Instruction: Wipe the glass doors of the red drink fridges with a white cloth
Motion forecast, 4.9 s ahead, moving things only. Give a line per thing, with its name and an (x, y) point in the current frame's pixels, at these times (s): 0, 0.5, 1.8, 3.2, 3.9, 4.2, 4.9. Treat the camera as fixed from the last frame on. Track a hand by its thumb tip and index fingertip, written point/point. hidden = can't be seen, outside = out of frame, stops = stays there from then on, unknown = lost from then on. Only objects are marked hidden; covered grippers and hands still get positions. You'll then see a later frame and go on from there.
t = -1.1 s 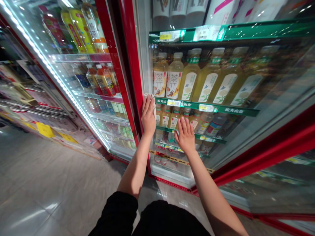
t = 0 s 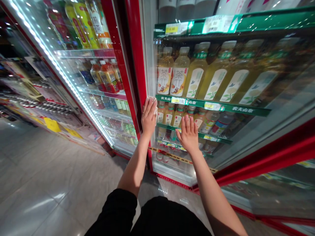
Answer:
white cloth: (152, 104) (150, 107) (165, 117) (177, 118) (197, 118) (193, 114) (210, 123)
left hand: (152, 113)/(156, 102) (152, 116)/(153, 104) (166, 125)/(167, 114) (178, 126)/(182, 117) (194, 128)/(202, 120) (191, 124)/(200, 114) (208, 132)/(217, 124)
right hand: (176, 129)/(183, 118) (176, 129)/(183, 118) (186, 135)/(191, 123) (195, 140)/(202, 129) (206, 144)/(207, 131) (220, 147)/(223, 135) (224, 146)/(224, 133)

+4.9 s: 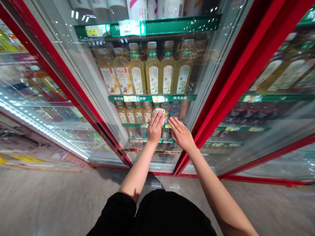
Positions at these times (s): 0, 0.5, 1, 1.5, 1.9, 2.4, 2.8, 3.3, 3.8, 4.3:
white cloth: (159, 114) (161, 115) (170, 116) (179, 114) (188, 118) (190, 118) (189, 117) (188, 120) (184, 122) (174, 119)
left hand: (159, 122)/(163, 113) (163, 124)/(166, 116) (172, 124)/(176, 116) (178, 122)/(184, 113) (186, 126)/(196, 118) (188, 127)/(198, 119) (188, 127)/(196, 118) (186, 130)/(194, 121) (180, 131)/(190, 124) (171, 127)/(179, 120)
right hand: (173, 131)/(168, 120) (190, 128)/(187, 117) (203, 124)/(202, 112) (199, 124)/(199, 112) (199, 124)/(198, 113) (199, 124)/(197, 113) (199, 124)/(197, 113) (200, 136)/(198, 124) (191, 137)/(196, 125) (182, 136)/(186, 125)

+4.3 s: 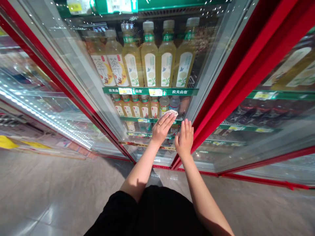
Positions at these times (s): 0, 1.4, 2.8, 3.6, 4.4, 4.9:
white cloth: (171, 115) (145, 109) (115, 110) (114, 113) (92, 105) (98, 111)
left hand: (167, 124)/(176, 116) (144, 119)/(147, 109) (118, 118)/(115, 108) (115, 121)/(114, 114) (98, 114)/(90, 103) (100, 118)/(102, 110)
right hand: (179, 134)/(183, 122) (162, 131)/(164, 119) (146, 132)/(140, 120) (139, 129)/(132, 116) (136, 129)/(132, 116) (122, 129)/(115, 116)

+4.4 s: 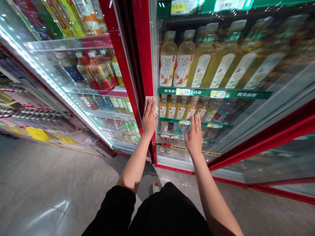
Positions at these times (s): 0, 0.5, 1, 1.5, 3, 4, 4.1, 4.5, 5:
white cloth: (151, 104) (154, 110) (156, 124) (153, 114) (155, 118) (169, 117) (172, 113) (177, 117) (185, 117)
left hand: (152, 113)/(154, 102) (154, 117)/(159, 109) (155, 123)/(155, 118) (146, 124)/(145, 114) (149, 129)/(149, 116) (157, 127)/(156, 114) (157, 127)/(155, 114) (162, 128)/(163, 116) (169, 130)/(169, 118)
right hand: (189, 131)/(193, 117) (177, 130)/(179, 116) (156, 126)/(155, 117) (155, 119)/(149, 111) (159, 122)/(153, 118) (170, 123)/(165, 117) (172, 120)/(169, 114) (177, 123)/(173, 116) (183, 124)/(182, 117)

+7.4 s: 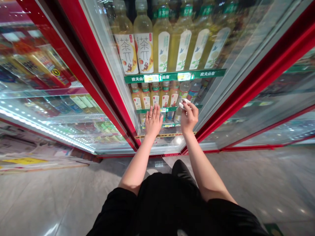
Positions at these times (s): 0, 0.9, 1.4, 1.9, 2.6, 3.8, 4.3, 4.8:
white cloth: (184, 104) (197, 105) (204, 105) (210, 104) (215, 103) (203, 105) (202, 104) (195, 104)
left hand: (161, 117)/(158, 106) (176, 117)/(177, 106) (175, 117)/(176, 105) (187, 118)/(190, 107) (187, 117)/(187, 106) (183, 120)/(185, 107) (174, 119)/(172, 108) (175, 119)/(173, 109)
right hand: (184, 109)/(181, 102) (198, 110)/(195, 105) (205, 110)/(201, 105) (212, 108)/(207, 104) (215, 109)/(210, 105) (205, 111)/(200, 107) (201, 109)/(197, 106) (196, 110)/(192, 107)

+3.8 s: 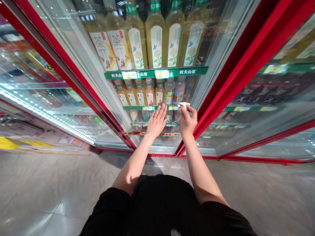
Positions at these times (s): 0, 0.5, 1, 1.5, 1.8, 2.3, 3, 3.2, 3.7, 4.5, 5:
white cloth: (184, 105) (183, 104) (175, 103) (168, 103) (161, 109) (155, 108) (153, 106) (148, 108) (145, 107) (149, 103) (143, 105)
left hand: (165, 120)/(166, 106) (157, 118)/(156, 106) (158, 118)/(157, 107) (149, 122)/(147, 112) (147, 122)/(145, 111) (148, 122)/(147, 112) (146, 125)/(146, 114) (137, 125)/(137, 114) (131, 124)/(131, 114) (132, 123)/(131, 113) (124, 122)/(119, 111)
right hand: (185, 111)/(181, 107) (181, 110)/(178, 105) (175, 110)/(172, 106) (167, 110)/(165, 106) (161, 114)/(159, 110) (156, 114)/(153, 111) (153, 113)/(151, 109) (148, 115)/(147, 111) (145, 114)/(143, 110) (147, 111)/(145, 105) (141, 112)/(141, 107)

